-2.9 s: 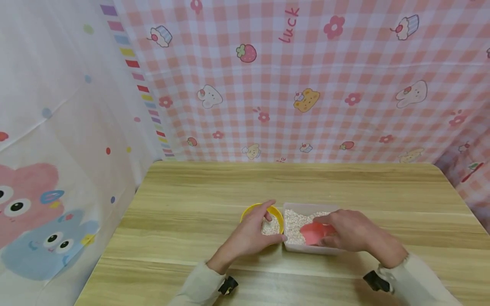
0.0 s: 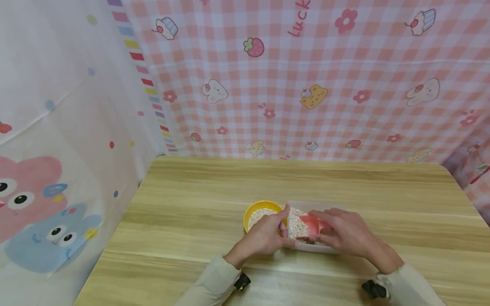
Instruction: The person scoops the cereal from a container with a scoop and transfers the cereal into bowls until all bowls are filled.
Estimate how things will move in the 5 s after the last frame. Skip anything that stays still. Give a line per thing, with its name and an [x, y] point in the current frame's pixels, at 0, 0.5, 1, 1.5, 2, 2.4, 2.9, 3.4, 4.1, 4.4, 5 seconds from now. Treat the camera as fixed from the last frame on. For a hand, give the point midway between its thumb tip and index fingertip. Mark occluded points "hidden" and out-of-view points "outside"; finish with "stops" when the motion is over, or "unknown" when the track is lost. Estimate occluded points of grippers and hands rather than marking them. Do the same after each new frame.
left hand: [291, 220] [291, 219] [291, 219] [292, 219] [292, 219] [292, 219] [292, 219] [292, 219] [275, 215] [263, 208] [253, 208]
right hand: [306, 223] [309, 225] [311, 224] [312, 223] [312, 223] [314, 222] [314, 222] [320, 222] [319, 220] [318, 219] [317, 216]

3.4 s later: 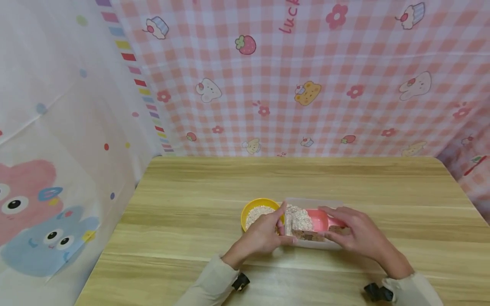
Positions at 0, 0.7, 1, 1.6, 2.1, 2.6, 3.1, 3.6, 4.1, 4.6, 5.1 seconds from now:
pink plastic scoop: [315, 221] [315, 218] [314, 218] [314, 216] [313, 216] [313, 215] [313, 215] [313, 213] [313, 209] [310, 205] [299, 204]
left hand: [289, 216] [271, 212] [259, 206] [250, 206] [258, 213] stops
right hand: [317, 218] [315, 216] [314, 215] [313, 213] [313, 213] [313, 213] [314, 213] [314, 212] [314, 208] [311, 205] [300, 204]

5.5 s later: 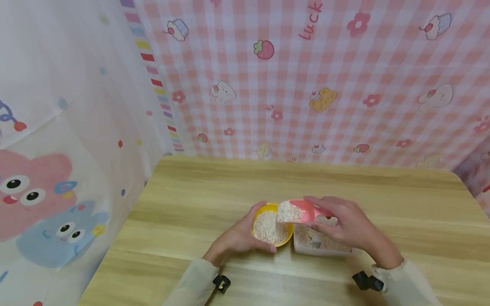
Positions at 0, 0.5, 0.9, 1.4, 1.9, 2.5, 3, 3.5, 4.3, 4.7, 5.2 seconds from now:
pink plastic scoop: [302, 212] [293, 213] [288, 214] [283, 214] [281, 214] [281, 213] [282, 211] [288, 202] [324, 213] [334, 221] [337, 224]
right hand: [303, 210] [292, 210] [286, 211] [281, 210] [279, 210] [276, 209] [277, 207] [285, 200] [322, 213] [331, 219] [332, 223]

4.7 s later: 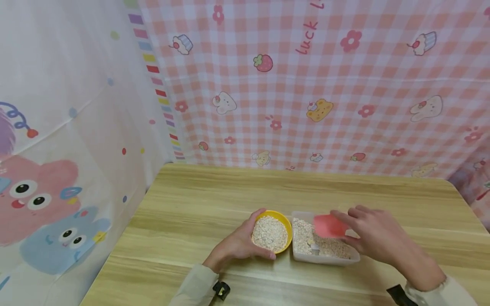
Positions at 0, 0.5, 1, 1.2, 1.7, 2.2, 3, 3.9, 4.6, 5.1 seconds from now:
pink plastic scoop: [332, 226] [335, 230] [329, 230] [327, 229] [315, 228] [315, 237] [315, 238] [317, 232] stops
left hand: [268, 226] [270, 217] [296, 229] stops
right hand: [329, 224] [330, 228] [326, 227] [324, 227] [314, 225] [312, 235] [313, 233] [319, 226] stops

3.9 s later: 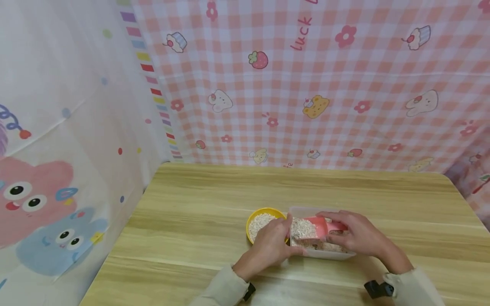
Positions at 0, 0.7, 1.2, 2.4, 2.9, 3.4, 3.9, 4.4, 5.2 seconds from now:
pink plastic scoop: [315, 229] [316, 229] [316, 225] [315, 224] [315, 224] [316, 223] [316, 223] [316, 223] [317, 217]
left hand: [295, 228] [294, 228] [294, 228] [263, 217] [262, 225] stops

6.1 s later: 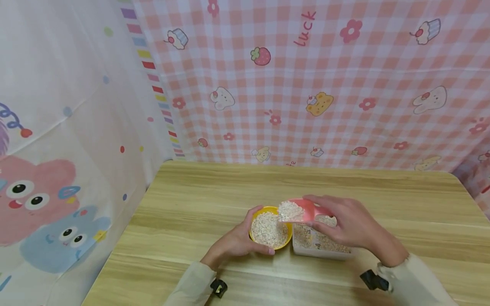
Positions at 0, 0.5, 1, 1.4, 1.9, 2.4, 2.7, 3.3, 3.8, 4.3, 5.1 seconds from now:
pink plastic scoop: [302, 211] [296, 212] [292, 215] [292, 214] [294, 212] [300, 210] [313, 211] [341, 222] [345, 227] [336, 233] [316, 234]
right hand: [302, 209] [294, 210] [290, 212] [290, 213] [290, 210] [299, 210] [311, 210] [336, 220] [338, 227] [329, 230] [311, 232]

